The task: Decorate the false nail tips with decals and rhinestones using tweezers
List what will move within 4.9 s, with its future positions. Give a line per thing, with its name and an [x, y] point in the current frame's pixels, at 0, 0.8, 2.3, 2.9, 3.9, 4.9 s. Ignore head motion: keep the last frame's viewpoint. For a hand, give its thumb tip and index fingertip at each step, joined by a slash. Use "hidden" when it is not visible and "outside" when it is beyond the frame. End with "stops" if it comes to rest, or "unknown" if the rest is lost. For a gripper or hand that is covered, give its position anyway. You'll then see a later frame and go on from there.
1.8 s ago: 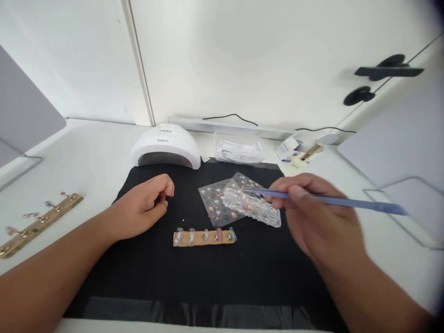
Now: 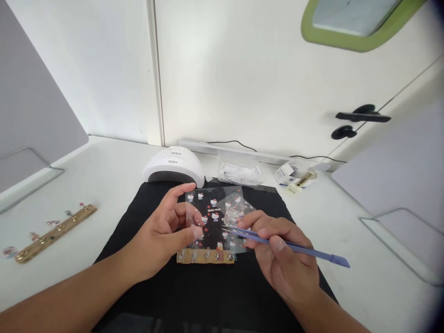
purple tweezers: [286, 245] [254, 266] [255, 267] [259, 268] [258, 263] [258, 246]
clear sheet of cartoon cat decals: [214, 218] [194, 225] [199, 231] [200, 231] [200, 231] [184, 212]
left hand: [202, 228]/[194, 189] [187, 239]/[194, 223] [189, 241]/[199, 233] [187, 242]/[196, 237] [188, 242]/[196, 238] [180, 207]/[182, 197]
right hand: [274, 235]/[262, 238] [240, 257]/[225, 255] [242, 265]/[225, 262] [244, 267]/[227, 267] [242, 263]/[225, 262] [241, 235]/[229, 235]

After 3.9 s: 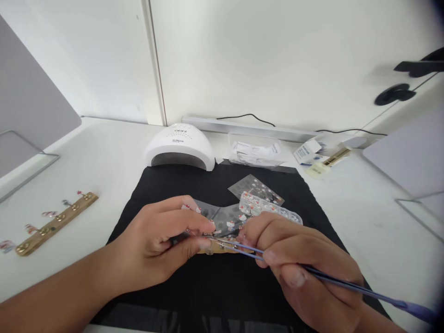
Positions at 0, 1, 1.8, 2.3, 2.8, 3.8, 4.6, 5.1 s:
purple tweezers: [316, 274] [307, 246] [274, 236] [263, 227] [262, 224] stops
clear sheet of cartoon cat decals: [216, 222] [194, 198] stops
small white cartoon decal: hidden [214, 232] [200, 238] stops
left hand: [203, 236]/[213, 231] [189, 193]/[191, 182] [192, 254]/[197, 240] [192, 251]/[196, 240] [192, 250]/[195, 240] [192, 249]/[197, 236] [193, 247]/[194, 240] [193, 248]/[194, 242]
right hand: [284, 269]/[262, 270] [276, 229]/[260, 229] [236, 225]/[230, 235] [231, 219]/[226, 227] stops

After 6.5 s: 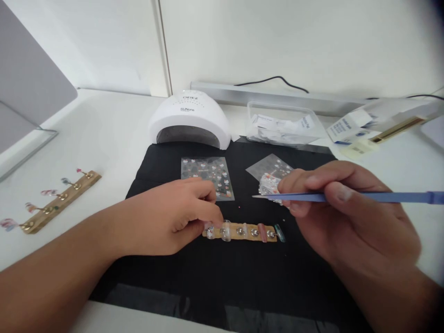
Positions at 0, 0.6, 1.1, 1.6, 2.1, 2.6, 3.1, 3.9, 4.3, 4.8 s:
purple tweezers: [354, 197] [365, 193] [376, 191] [383, 194] [375, 192] [361, 203] hidden hidden hidden hidden
clear sheet of cartoon cat decals: [207, 179] [207, 179] [207, 179] [207, 179] [207, 178] [211, 177] [225, 163] [267, 202] [276, 216] [267, 202]
left hand: [199, 218]/[215, 235] [201, 220]/[216, 237] [198, 215]/[213, 237] [193, 184]/[194, 181] [202, 184]/[186, 158] [205, 184]/[197, 158] [217, 158]/[204, 146] [250, 211]/[249, 190] [255, 222]/[272, 195] [251, 213]/[264, 174]
right hand: [326, 179]/[312, 186] [348, 176]/[333, 177] [345, 173]/[335, 175] [345, 172]/[332, 178] [335, 166]/[323, 171] [323, 179]/[307, 179] unknown

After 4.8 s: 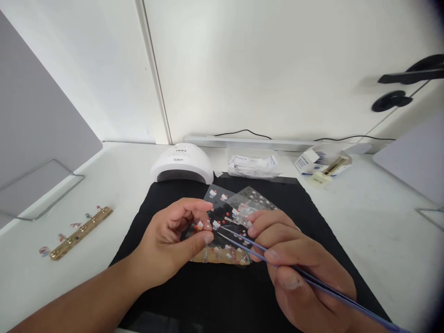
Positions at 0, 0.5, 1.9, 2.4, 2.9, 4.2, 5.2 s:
purple tweezers: [305, 277] [295, 283] [306, 277] [309, 277] [311, 277] [309, 268] [287, 241]
clear sheet of cartoon cat decals: [222, 227] [225, 224] [227, 243] [229, 249] [228, 255] [225, 284] [194, 201]
left hand: [212, 235]/[213, 209] [215, 233]/[215, 206] [219, 243]/[223, 236] [217, 244]/[223, 239] [219, 251]/[224, 244] [219, 242]/[221, 243] [189, 198]/[187, 184]
right hand: [272, 268]/[265, 265] [271, 278]/[267, 278] [272, 272]/[263, 276] [276, 274]/[266, 275] [281, 275]/[268, 280] [274, 263]/[255, 260] [260, 235]/[250, 241]

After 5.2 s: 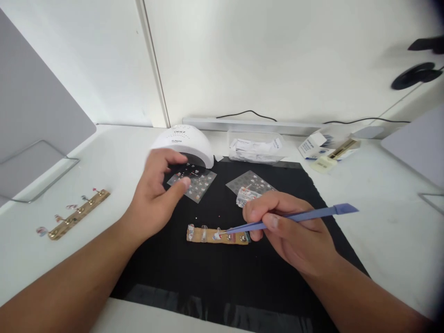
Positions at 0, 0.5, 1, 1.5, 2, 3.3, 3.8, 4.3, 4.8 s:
purple tweezers: [291, 219] [292, 220] [292, 220] [296, 216] [297, 215] [292, 215] [295, 215] [293, 214] [279, 223]
small white cartoon decal: [218, 235] [219, 230] [218, 228] [219, 222] [219, 220] [217, 219] [217, 219] [216, 219] [208, 226]
left hand: [187, 179]/[186, 164] [211, 228]/[213, 227] [215, 225]/[210, 234] [212, 220]/[212, 225] [212, 220]/[211, 223] [216, 213]/[209, 223] [217, 212]/[212, 221] [198, 202]/[200, 205] [199, 240]/[202, 229]
right hand: [263, 213]/[251, 220] [263, 215]/[251, 221] [264, 216]/[254, 221] [272, 210]/[263, 217] [275, 205]/[264, 210] [268, 207]/[256, 210] [268, 206]/[259, 210] [262, 203]/[255, 208] [242, 215]/[238, 221]

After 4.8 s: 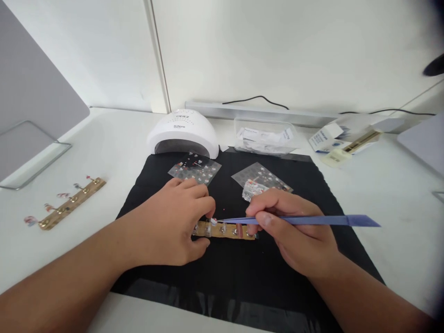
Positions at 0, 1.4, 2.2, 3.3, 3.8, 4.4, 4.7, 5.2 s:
purple tweezers: [298, 220] [295, 203] [294, 203] [292, 203] [298, 203] [363, 213] [325, 212] [319, 213]
small white cartoon decal: [214, 221] [226, 225] [226, 226] [226, 227] [227, 227] [251, 222] [248, 227] [245, 228]
left hand: [202, 234]/[206, 223] [218, 235]/[220, 225] [221, 232]/[219, 226] [221, 232]/[220, 226] [219, 236]/[221, 225] [225, 238]/[226, 221] [229, 241]/[231, 229] [235, 236]/[237, 228]
right hand: [252, 210]/[248, 217] [255, 202]/[252, 204] [255, 202]/[251, 205] [253, 202]/[250, 206] [260, 198]/[258, 202] [301, 200]/[298, 203] [287, 204]/[282, 208] [276, 210]/[273, 211]

